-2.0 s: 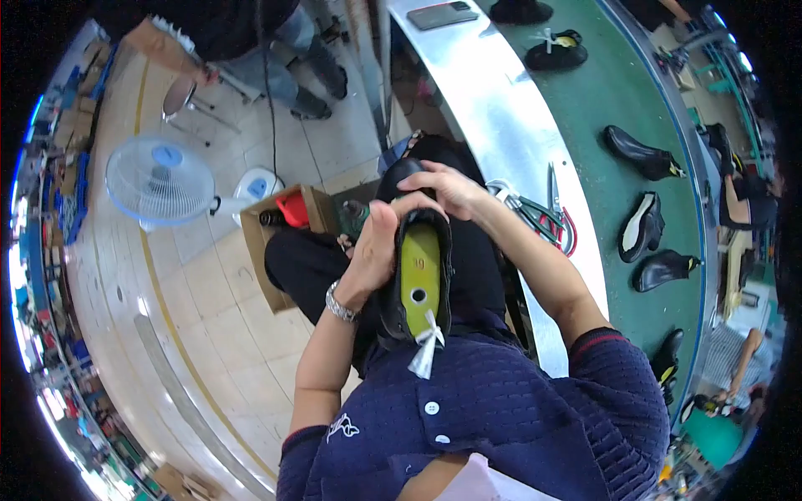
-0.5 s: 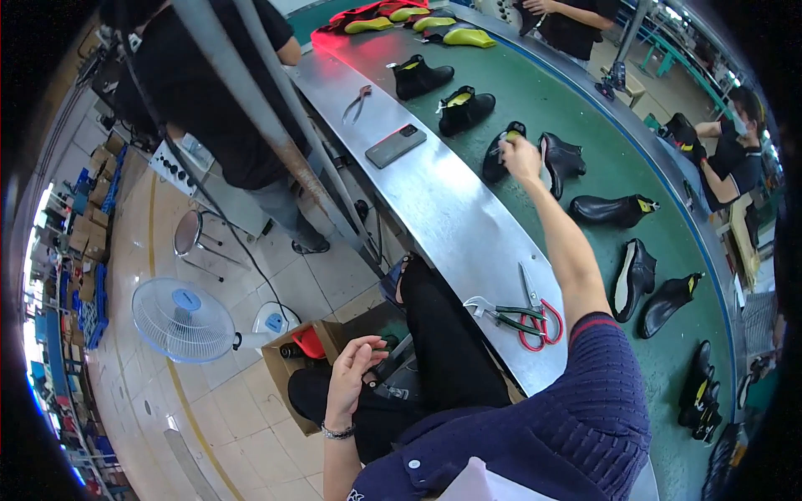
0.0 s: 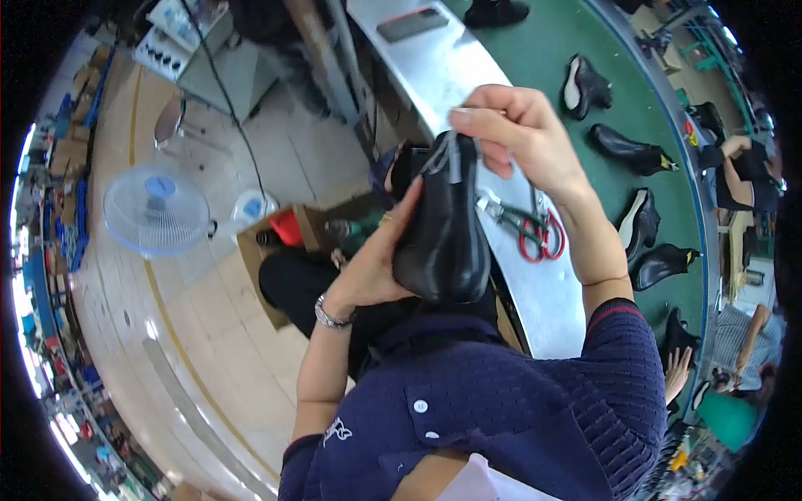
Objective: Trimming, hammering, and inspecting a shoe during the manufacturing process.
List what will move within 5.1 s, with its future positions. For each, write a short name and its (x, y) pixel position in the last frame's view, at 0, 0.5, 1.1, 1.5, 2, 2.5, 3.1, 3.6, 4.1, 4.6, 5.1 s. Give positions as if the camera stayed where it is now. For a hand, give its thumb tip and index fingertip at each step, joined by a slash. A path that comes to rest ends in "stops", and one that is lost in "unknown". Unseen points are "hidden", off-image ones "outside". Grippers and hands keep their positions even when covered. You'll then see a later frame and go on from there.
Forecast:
black ankle boot on a yellow last: (442, 225) (335, 272) (311, 276) (315, 271) (322, 269) (325, 264) (336, 265) (349, 273) (347, 270) (341, 271) (353, 275)
green-handled lasting pliers: (508, 215) (508, 215) (485, 211) (336, 238) (330, 224) (298, 209) (294, 215) (392, 173) (504, 181) stops
red-handled scissors: (541, 225) (541, 225) (541, 225) (541, 225) (541, 225) (541, 225) (541, 225) (541, 225) (541, 225) (526, 217) (402, 293)
thin black tie cord: hidden hidden (328, 240) (331, 229) (339, 228) (336, 228) (332, 230) (319, 236) (314, 232) (308, 235) (335, 240)
left hand: (433, 279)/(411, 179) (383, 315)/(333, 244) (333, 255)/(335, 241) (335, 238)/(318, 220) (315, 213)/(312, 197) (312, 206)/(311, 194) (312, 217)/(313, 202) (307, 238)/(289, 208) (295, 237)/(291, 219) (292, 237)/(287, 226) (312, 246)/(303, 227)
right hand: (453, 115)/(469, 140) (455, 186)/(465, 160) (482, 207)/(487, 193) (369, 241)/(365, 204) (359, 235)/(346, 196) (358, 210)/(319, 171) (345, 217)/(302, 190) (394, 203)/(388, 150) (515, 213)/(534, 192) (516, 233)/(529, 226) (430, 308)/(419, 326)

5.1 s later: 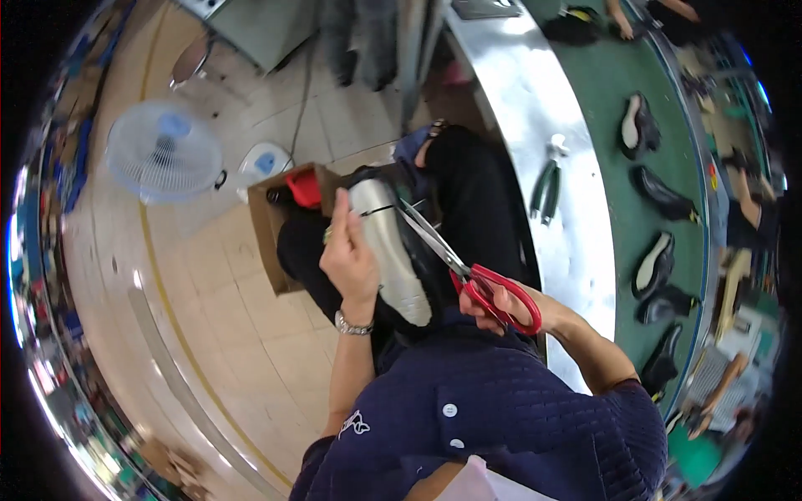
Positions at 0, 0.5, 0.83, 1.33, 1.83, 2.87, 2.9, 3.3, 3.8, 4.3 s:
black ankle boot on a yellow last: (395, 250) (394, 254) (390, 256) (390, 256) (405, 244) (414, 152) (422, 147) (428, 162) (420, 159) (413, 162)
green-handled lasting pliers: (549, 179) (549, 179) (549, 179) (549, 179) (544, 164) (475, 138) (473, 136) (471, 162) (476, 106) (467, 126)
red-handled scissors: (469, 276) (449, 281) (558, 237) (583, 239) stops
thin black tie cord: (377, 210) (366, 220) (324, 240) hidden hidden hidden hidden hidden hidden hidden
left hand: (351, 214)/(342, 192) (355, 224)/(348, 208) (297, 244)/(302, 227) (274, 245)/(241, 242) (403, 285)/(407, 287) (427, 147)/(390, 112) (441, 171)/(394, 112) (437, 191)/(420, 140) (438, 178)/(423, 136) (438, 179)/(423, 139)
right hand: (494, 293)/(466, 311) (440, 301)/(463, 316) (547, 243)/(550, 243) (586, 237)/(600, 229) (526, 164)/(554, 150) (468, 151)/(447, 121) (464, 148)/(443, 122) (470, 190)/(465, 149) (485, 145)/(462, 94) (470, 130)/(459, 92)

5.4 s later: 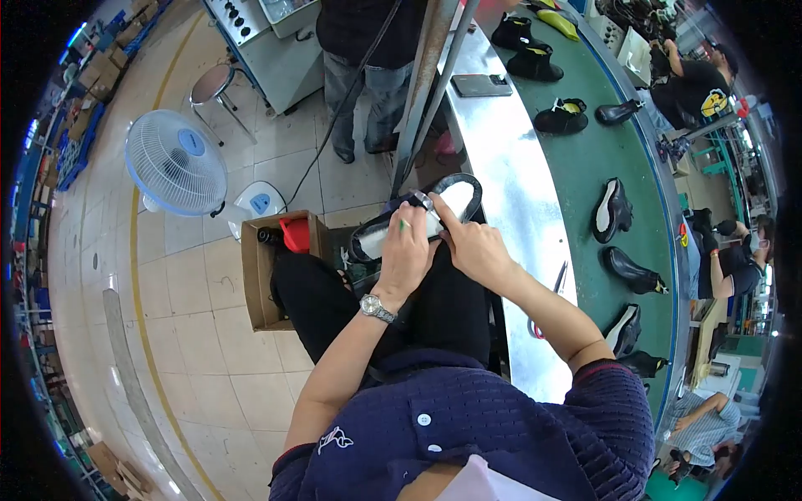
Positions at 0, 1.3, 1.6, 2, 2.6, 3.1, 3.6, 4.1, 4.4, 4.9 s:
black ankle boot on a yellow last: (416, 219) (412, 218) (414, 221) (414, 223) (392, 287) (392, 286) (390, 295) (381, 294) stops
green-handled lasting pliers: (436, 218) (390, 222) (392, 225) (464, 201) (401, 305) (409, 309) (367, 250) (366, 239) (370, 258) (378, 272)
left hand: (435, 241)/(422, 208) (384, 258)/(369, 216) (384, 261)/(367, 220) (383, 266)/(382, 225) (354, 282)/(378, 266) (357, 274)/(373, 258) (372, 271)/(370, 251) (367, 273)/(365, 252) (369, 277)/(366, 257) (378, 298)/(366, 257)
right hand: (446, 236)/(437, 195) (402, 246)/(396, 196) (401, 250)/(399, 198) (463, 218)/(464, 176) (426, 316)/(387, 291) (429, 322)/(389, 297) (386, 270)/(334, 245) (386, 252)/(341, 229) (388, 269)/(345, 242) (397, 281)/(359, 253)

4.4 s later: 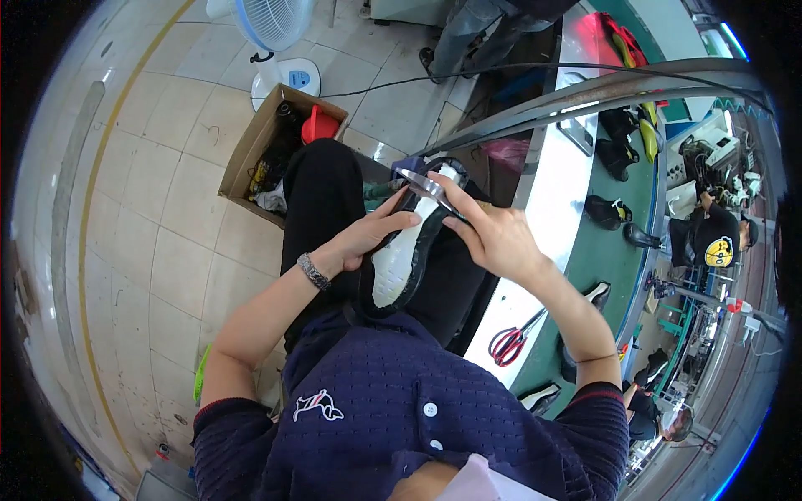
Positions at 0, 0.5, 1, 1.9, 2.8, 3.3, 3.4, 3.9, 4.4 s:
green-handled lasting pliers: (446, 203) (434, 219) (426, 272) (419, 283) (405, 246) (386, 283) (396, 283) (399, 304) (386, 309)
left hand: (417, 217)/(409, 195) (416, 243)/(410, 195) (375, 227)/(400, 218) (389, 242)/(398, 217) (379, 266)/(382, 229) (400, 294)/(378, 232) (400, 306)/(384, 245) (399, 318)/(399, 294) (398, 311)/(397, 292)
right hand: (450, 224)/(438, 172) (444, 239)/(431, 190) (465, 295)/(429, 254) (451, 291)/(399, 272) (432, 268)/(402, 223) (417, 294)/(383, 259) (424, 293)/(386, 256) (418, 317)/(382, 297) (414, 319)/(381, 296)

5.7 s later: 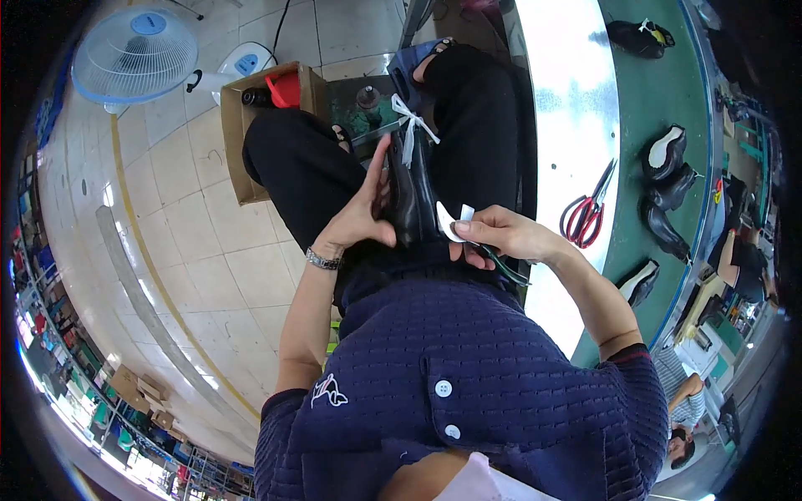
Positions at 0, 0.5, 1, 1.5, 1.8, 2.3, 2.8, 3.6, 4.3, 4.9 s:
black ankle boot on a yellow last: (412, 190) (414, 221) (403, 218) (420, 185) (374, 163) (626, 96) (661, 118) stops
black ankle boot on a yellow last: (639, 39) (639, 39) (639, 39) (639, 39) (639, 39) (639, 39) (640, 45) (531, 147) (346, 141) (394, 153)
green-handled lasting pliers: (476, 240) (465, 254) (530, 181) (587, 168) (587, 168) (587, 168) (587, 168) (587, 168) (580, 153) (583, 151)
left hand: (405, 241)/(389, 141) (435, 191)/(399, 168) (379, 126)/(425, 174) (377, 57)/(470, 148) (381, 60)/(419, 98) (346, 116)/(389, 119) (354, 110)/(393, 115) (486, 207)/(497, 86) (362, 216)/(333, 155) (390, 111)/(382, 104)
right hand: (455, 222)/(458, 256) (448, 261)/(494, 276) (516, 185)/(523, 184) (501, 179)/(516, 112) (478, 241)/(478, 170) (632, 136)/(625, 137) (631, 41)/(650, 44) (641, 85)/(636, 116) (564, 156)/(588, 141) (582, 127)/(572, 108)

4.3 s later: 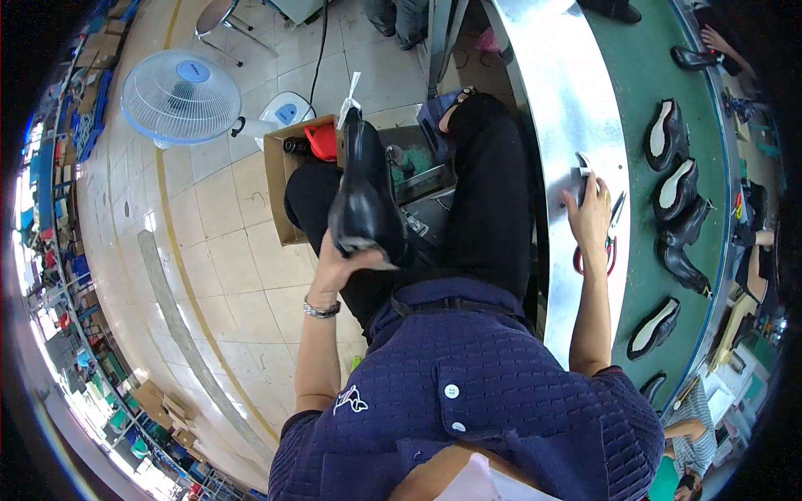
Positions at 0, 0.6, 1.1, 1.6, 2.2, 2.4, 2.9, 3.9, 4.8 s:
black ankle boot on a yellow last: (367, 194) (409, 204) (424, 200) (428, 202) (428, 202) (419, 204) (417, 190) (427, 245) (424, 254)
green-handled lasting pliers: (585, 188) (576, 185) (420, 156) (427, 155) (375, 123) (368, 125) (447, 156) (482, 286) (470, 285)
left hand: (380, 259)/(357, 206) (395, 169)/(395, 161) (370, 138)/(363, 119) (372, 122)/(378, 114) (378, 139)/(378, 123) (385, 167)/(355, 134) (433, 253)/(396, 177) (430, 210)/(423, 200) (415, 209)/(417, 215)
right hand: (571, 193)/(592, 174) (572, 162)/(566, 144) (417, 158)/(409, 126) (431, 165)/(412, 124) (408, 141)/(372, 87) (408, 142)/(362, 98) (427, 221)/(429, 120) (457, 275)/(477, 311) (435, 292)/(473, 301)

